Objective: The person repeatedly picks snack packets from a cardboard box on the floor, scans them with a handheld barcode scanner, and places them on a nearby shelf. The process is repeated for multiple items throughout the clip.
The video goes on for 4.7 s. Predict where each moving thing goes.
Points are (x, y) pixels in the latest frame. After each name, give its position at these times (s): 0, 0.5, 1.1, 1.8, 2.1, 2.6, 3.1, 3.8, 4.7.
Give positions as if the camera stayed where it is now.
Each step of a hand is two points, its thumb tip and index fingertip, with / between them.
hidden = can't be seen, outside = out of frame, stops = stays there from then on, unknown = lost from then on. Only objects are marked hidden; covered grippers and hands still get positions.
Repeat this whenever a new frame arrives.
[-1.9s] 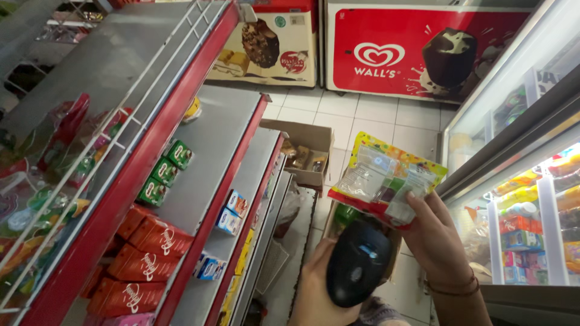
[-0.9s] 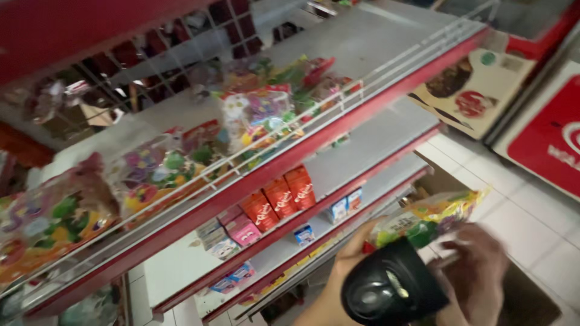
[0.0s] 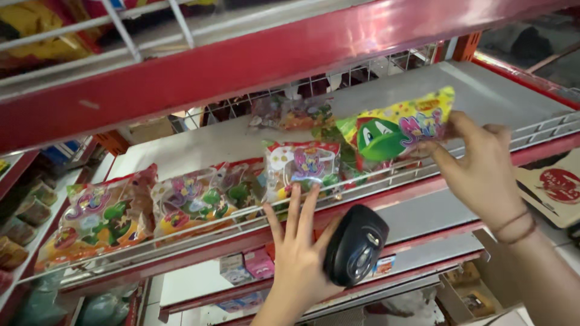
black handheld barcode scanner: (355, 245) (360, 243) outside outside outside outside outside outside outside
yellow jelly packet with green cartoon face: (397, 129) (372, 144) (349, 133) stops
left hand: (355, 272)/(343, 213) (360, 266)/(347, 208) outside outside outside outside outside outside outside
right hand: (423, 145)/(436, 123) (400, 148)/(409, 132) outside/(546, 318) outside outside outside outside outside outside

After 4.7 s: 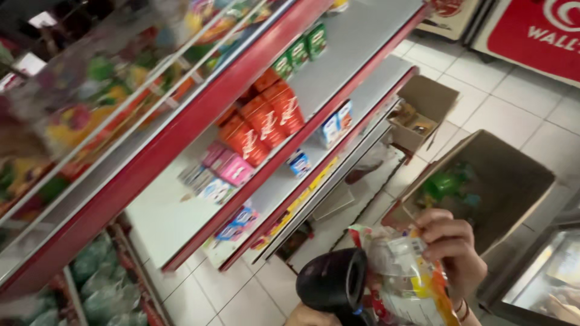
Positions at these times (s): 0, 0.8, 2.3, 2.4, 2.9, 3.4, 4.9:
black handheld barcode scanner: (333, 281) outside (239, 297) (240, 284) (187, 214) (159, 167) (163, 178)
red-topped Inaco mini jelly packet: (403, 276) (291, 250) (281, 190) (277, 177) (209, 46) (109, 32) (121, 64)
left hand: (347, 311)/(337, 254) outside/(225, 309) (294, 310)/(240, 242) (294, 300)/(233, 232) (217, 242)/(150, 204) (184, 192)/(116, 159) (181, 222)/(121, 168)
right hand: (394, 259)/(423, 249) (323, 256)/(319, 233) (323, 162)/(300, 126) (316, 176)/(291, 136) (242, 61)/(227, 23) (124, 28)/outside (140, 72)/(108, 12)

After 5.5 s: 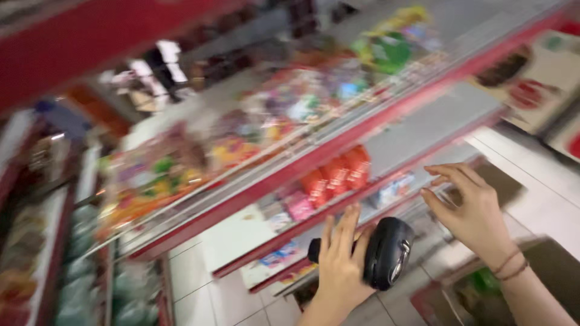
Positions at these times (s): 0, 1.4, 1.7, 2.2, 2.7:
black handheld barcode scanner: (387, 254) (459, 286) (464, 287) (462, 289) (461, 291)
clear and blue snack packet: hidden (515, 289) (515, 289) (513, 275) (492, 309)
flat brown cardboard piece: hidden (489, 296) (487, 292) (478, 267) (478, 267)
left hand: (383, 265)/(369, 224) (471, 297)/(461, 284) (473, 295)/(464, 283) (472, 298)/(464, 285) (471, 300)/(464, 289)
right hand: (426, 194)/(430, 170) (479, 302)/(493, 286) (475, 301)/(496, 287) (497, 279)/(505, 272) (513, 295)/(521, 296)

